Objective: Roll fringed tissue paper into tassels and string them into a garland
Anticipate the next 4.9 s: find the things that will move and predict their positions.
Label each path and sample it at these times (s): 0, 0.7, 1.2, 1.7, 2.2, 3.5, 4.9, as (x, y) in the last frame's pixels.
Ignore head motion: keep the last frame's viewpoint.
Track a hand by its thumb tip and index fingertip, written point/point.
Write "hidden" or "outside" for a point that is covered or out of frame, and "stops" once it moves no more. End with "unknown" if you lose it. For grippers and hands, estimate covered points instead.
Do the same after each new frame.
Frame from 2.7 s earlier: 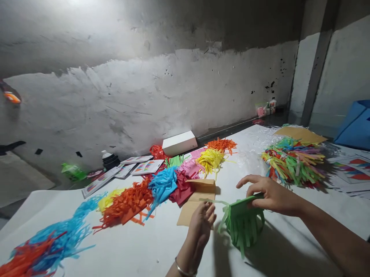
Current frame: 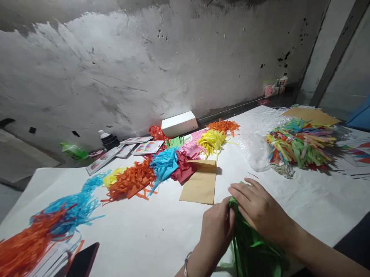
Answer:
folded stack of green fringed tissue paper: (250, 239) (245, 229) (203, 155) (232, 144) (232, 148) stops
green fringed tissue sheet: hidden (268, 206) (304, 201) (311, 205) (267, 202) (236, 233) (239, 240)
left hand: (229, 208)/(235, 204) (231, 216)/(240, 221) (195, 128)/(190, 130) (243, 154)/(239, 146) (245, 194)/(245, 196) outside/(246, 240) (227, 268)/(236, 253)
right hand: (242, 201)/(230, 199) (265, 184)/(262, 191) (322, 185)/(318, 190) (324, 191)/(320, 191) (281, 193)/(267, 191) (255, 265)/(242, 247) (260, 259)/(244, 248)

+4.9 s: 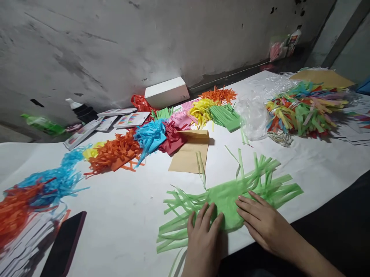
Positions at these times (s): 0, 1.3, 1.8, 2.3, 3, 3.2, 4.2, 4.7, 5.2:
left hand: (213, 228)/(223, 215) (222, 251)/(222, 227) (227, 233)/(231, 222) (218, 232)/(229, 228) (212, 201)/(212, 210) (207, 201)/(207, 193) (209, 208)/(210, 215) (215, 213)/(220, 217) (211, 215)/(213, 220)
right hand: (247, 220)/(231, 212) (248, 221)/(237, 218) (251, 217)/(240, 219) (250, 219)/(238, 217) (239, 209)/(228, 206) (238, 210)/(228, 207) (234, 198)/(232, 199) (231, 213)/(226, 217) (236, 201)/(237, 207)

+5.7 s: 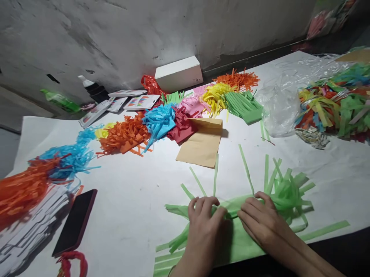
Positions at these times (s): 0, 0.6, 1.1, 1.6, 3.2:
green fringed tissue sheet: (233, 213) (239, 222) (239, 218) (239, 219) (361, 255)
left hand: (221, 211)/(225, 212) (227, 223)/(230, 225) (222, 219)/(226, 227) (233, 219)/(231, 228) (251, 235)/(256, 222)
right hand: (243, 214)/(241, 224) (261, 226)/(246, 224) (255, 215)/(252, 223) (257, 218)/(246, 224) outside/(334, 267)

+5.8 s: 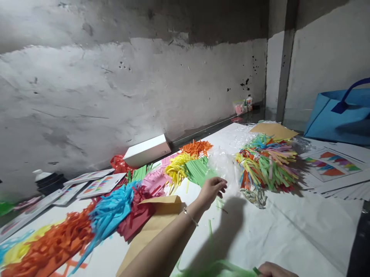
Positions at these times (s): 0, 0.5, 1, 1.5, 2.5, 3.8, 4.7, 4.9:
green fringed tissue sheet: (214, 271) (214, 271) (214, 271) (214, 271) (214, 271) outside outside outside
left hand: (229, 181)/(228, 185) outside outside outside outside outside outside outside

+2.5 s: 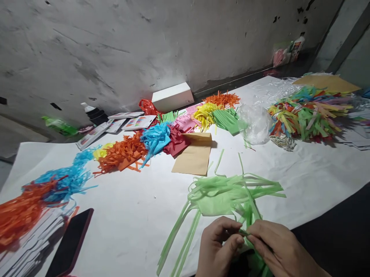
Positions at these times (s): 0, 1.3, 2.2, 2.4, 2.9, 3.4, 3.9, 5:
green fringed tissue sheet: (250, 227) (134, 200) stops
green fringed tissue sheet: (216, 199) (218, 199) (228, 204) (225, 204) (225, 213) (225, 208) (224, 206) (220, 217)
left hand: (244, 234)/(242, 235) (215, 238)/(223, 219) (212, 224)/(222, 216) (214, 225)/(222, 218) (221, 236)/(226, 232) (211, 208)/(213, 215) (208, 202)/(209, 208) (204, 219)/(207, 227)
right hand: (255, 236)/(248, 247) (235, 219)/(223, 215) (267, 207)/(252, 195) (303, 198)/(297, 184) (243, 229)/(226, 222) (237, 201)/(235, 204) (234, 197)/(232, 194) (234, 207)/(238, 218)

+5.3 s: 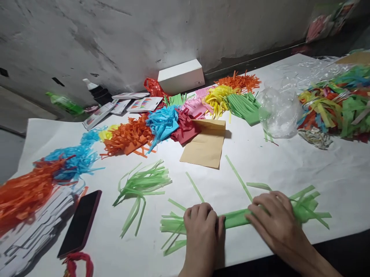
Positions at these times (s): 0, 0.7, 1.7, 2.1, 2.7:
green fringed tissue sheet: (236, 219) (239, 228) (236, 229) (245, 229) (244, 229)
left hand: (216, 212)/(217, 221) (226, 227)/(228, 235) (227, 225)/(233, 233) (227, 228)/(232, 235) (233, 226)/(240, 237)
right hand: (250, 210)/(247, 213) (263, 230)/(250, 230) (247, 230)/(242, 238) (267, 223)/(259, 229) (257, 229)/(246, 232)

